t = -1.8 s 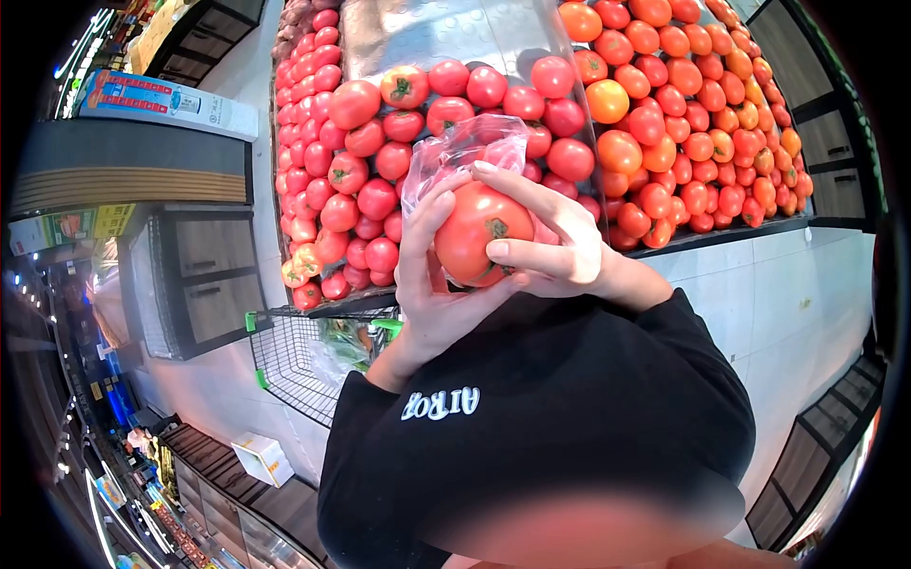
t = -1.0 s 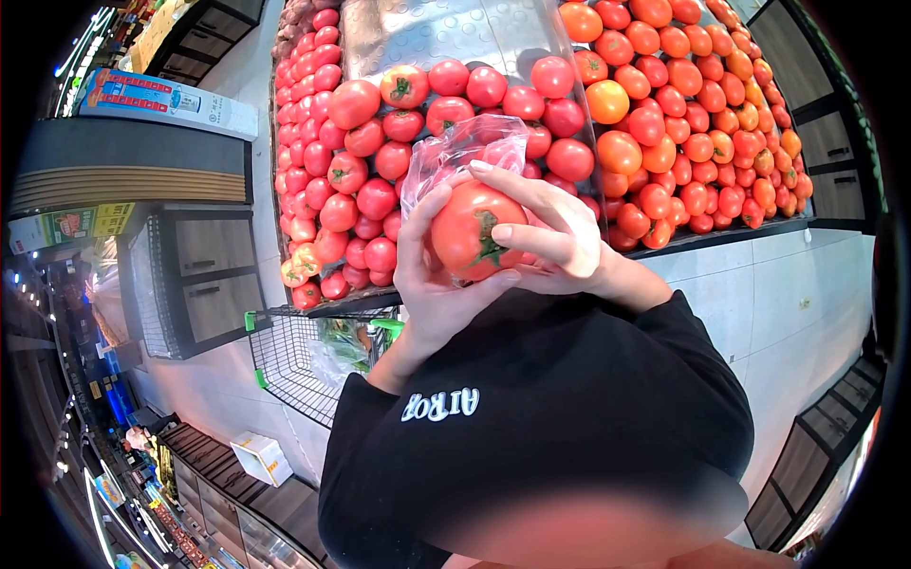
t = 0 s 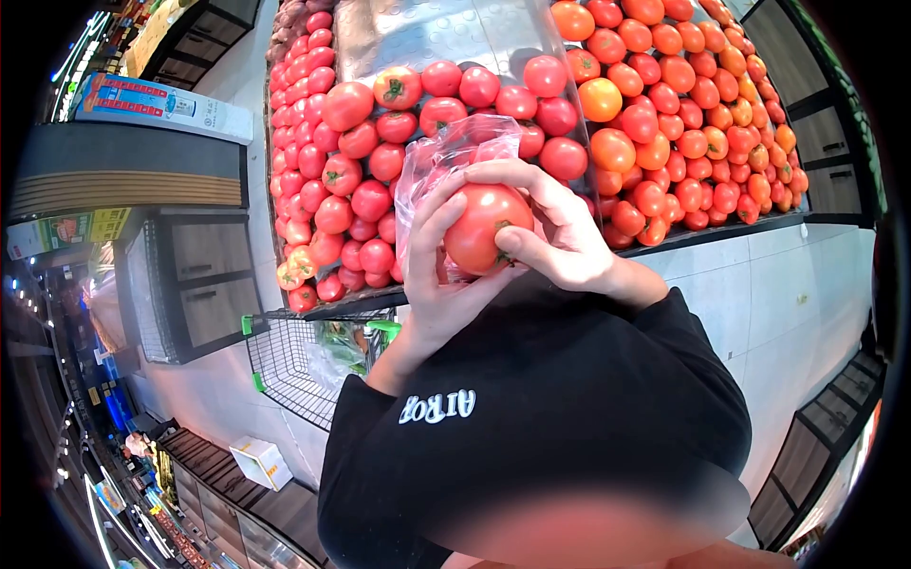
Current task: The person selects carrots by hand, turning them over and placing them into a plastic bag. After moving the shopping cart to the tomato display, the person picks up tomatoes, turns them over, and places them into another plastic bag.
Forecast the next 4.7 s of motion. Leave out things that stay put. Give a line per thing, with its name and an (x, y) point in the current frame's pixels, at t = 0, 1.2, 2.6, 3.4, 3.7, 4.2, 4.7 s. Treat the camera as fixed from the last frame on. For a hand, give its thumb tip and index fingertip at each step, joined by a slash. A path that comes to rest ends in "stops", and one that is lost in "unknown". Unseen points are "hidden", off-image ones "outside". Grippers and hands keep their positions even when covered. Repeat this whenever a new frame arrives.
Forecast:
red tomato with a green stem and scar: (487, 228) (478, 199) (451, 211) (471, 198) (471, 198) (471, 198) hidden
translucent plastic produce bag: (455, 156) (448, 146) (470, 214) (471, 211) (471, 205) (472, 210) (478, 140)
large red tomato: hidden hidden hidden (485, 162) (485, 164) (494, 164) (501, 201)
left hand: (523, 263)/(463, 200) (467, 222)/(437, 164) (472, 234)/(459, 212) (498, 250)/(503, 238) (495, 250)/(499, 239) (486, 241)/(488, 225) (516, 233)/(455, 179)
right hand: (501, 240)/(471, 173) (478, 251)/(475, 152) (457, 176)/(455, 168) (495, 177)/(479, 145) (504, 186)/(466, 164) (504, 179)/(469, 127) (505, 257)/(491, 149)

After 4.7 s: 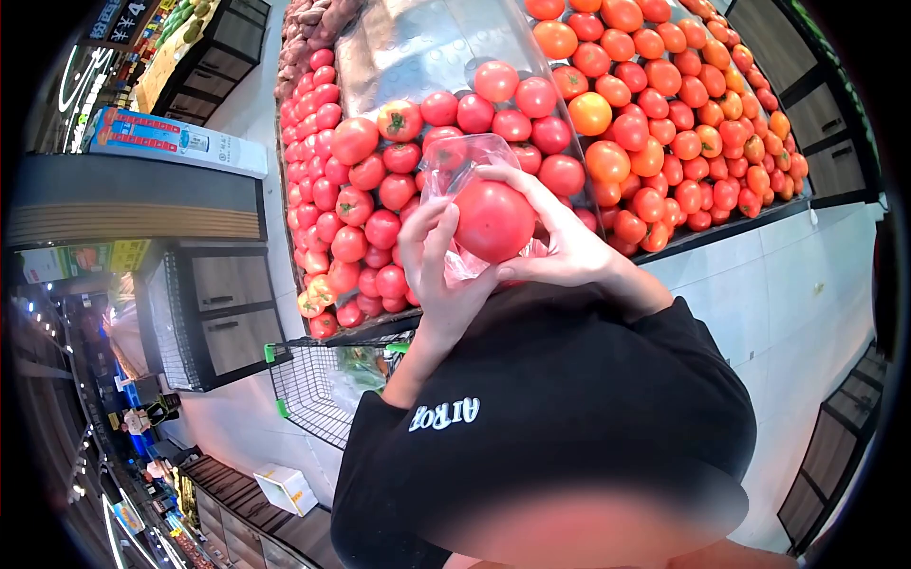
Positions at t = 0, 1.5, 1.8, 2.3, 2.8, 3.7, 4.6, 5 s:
translucent plastic produce bag: (464, 168) (454, 185) stops
large red tomato: (492, 220) (512, 251) (508, 248) (496, 237) (499, 245) (508, 245) (511, 226) (518, 221)
left hand: (512, 250)/(448, 204) (506, 270)/(465, 228) (507, 273)/(464, 228) (513, 276)/(448, 210) (508, 300)/(443, 210) (509, 299)/(454, 211) (529, 278)/(465, 199) (532, 267)/(480, 194)

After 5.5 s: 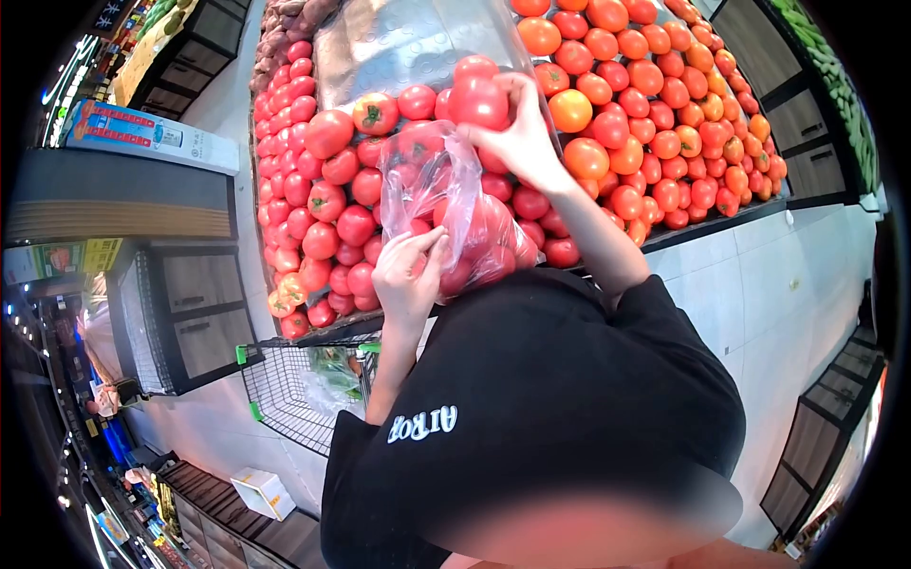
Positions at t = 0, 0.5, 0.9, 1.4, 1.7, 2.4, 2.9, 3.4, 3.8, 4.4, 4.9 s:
translucent plastic produce bag: (453, 213) (444, 211) (443, 221) (440, 233) (437, 241) (442, 209) (441, 210) (442, 213) (441, 213) (444, 210) (447, 208)
large red tomato: (480, 105) (432, 62) stops
red tomato with a green stem: hidden hidden hidden (470, 239) (475, 238) (463, 261) (468, 264) (466, 268) (462, 273) (453, 270) (457, 263)
left hand: (442, 240)/(439, 231) (451, 252)/(447, 244) (450, 246)/(431, 237) (477, 280)/(464, 282) (468, 272)/(458, 274) (489, 290)/(431, 219) (495, 308)/(434, 225) (496, 300)/(440, 223) (497, 294)/(445, 226) (466, 266)/(436, 222) (440, 262)/(428, 228)
right hand: (462, 129)/(493, 78) (428, 81)/(421, 41) (419, 121)/(414, 100) (468, 259)/(454, 236) (482, 254)/(456, 218) (481, 310)/(457, 219) (477, 313)/(467, 226) (478, 315)/(472, 231) (479, 317)/(473, 241) (472, 307)/(460, 248) (469, 295)/(456, 231)

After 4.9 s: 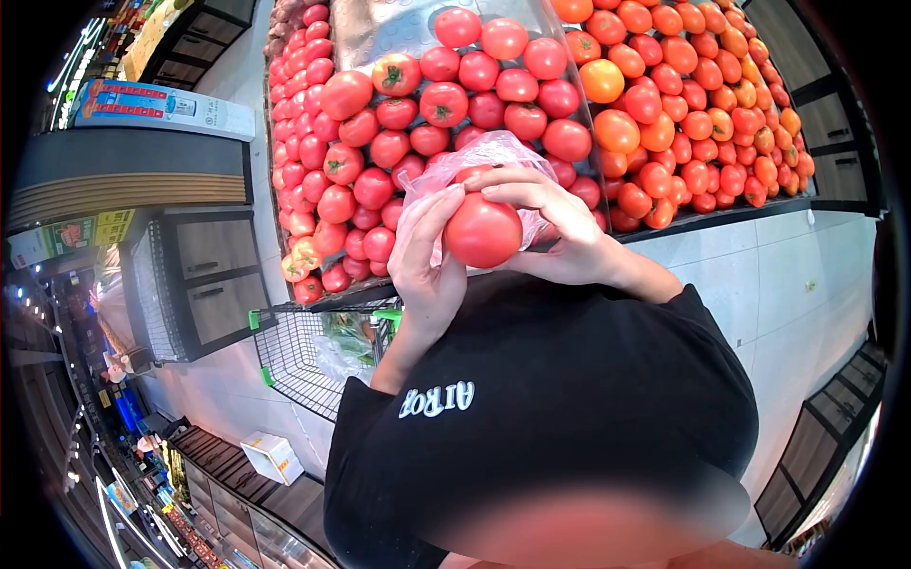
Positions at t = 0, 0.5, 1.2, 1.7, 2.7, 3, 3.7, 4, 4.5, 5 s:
translucent plastic produce bag: (473, 171) (461, 191) (433, 182) (469, 193) (483, 187) (483, 196) (490, 178) (405, 227) stops
red tomato with a green stem: (481, 230) (494, 202) (491, 226) (482, 50) (495, 2) stops
round stemless red tomato: hidden hidden hidden hidden (468, 220) (474, 224) (456, 205) (449, 201) (458, 201) (472, 162)
left hand: (462, 228)/(452, 192) (498, 243)/(450, 179) (517, 242)/(499, 196) (460, 220)/(455, 216) (479, 247)/(465, 208) (482, 246)/(461, 205) (468, 228)/(448, 170) (468, 258)/(431, 146) (482, 251)/(414, 161) (506, 231)/(435, 157)
right hand: (493, 266)/(483, 196) (533, 187)/(484, 173) (487, 229)/(456, 211) (465, 73)/(466, 31) (455, 237)/(437, 213) (488, 246)/(470, 215) (453, 240)/(449, 159) (433, 250)/(449, 140) (458, 242)/(426, 151) (479, 185)/(453, 136)

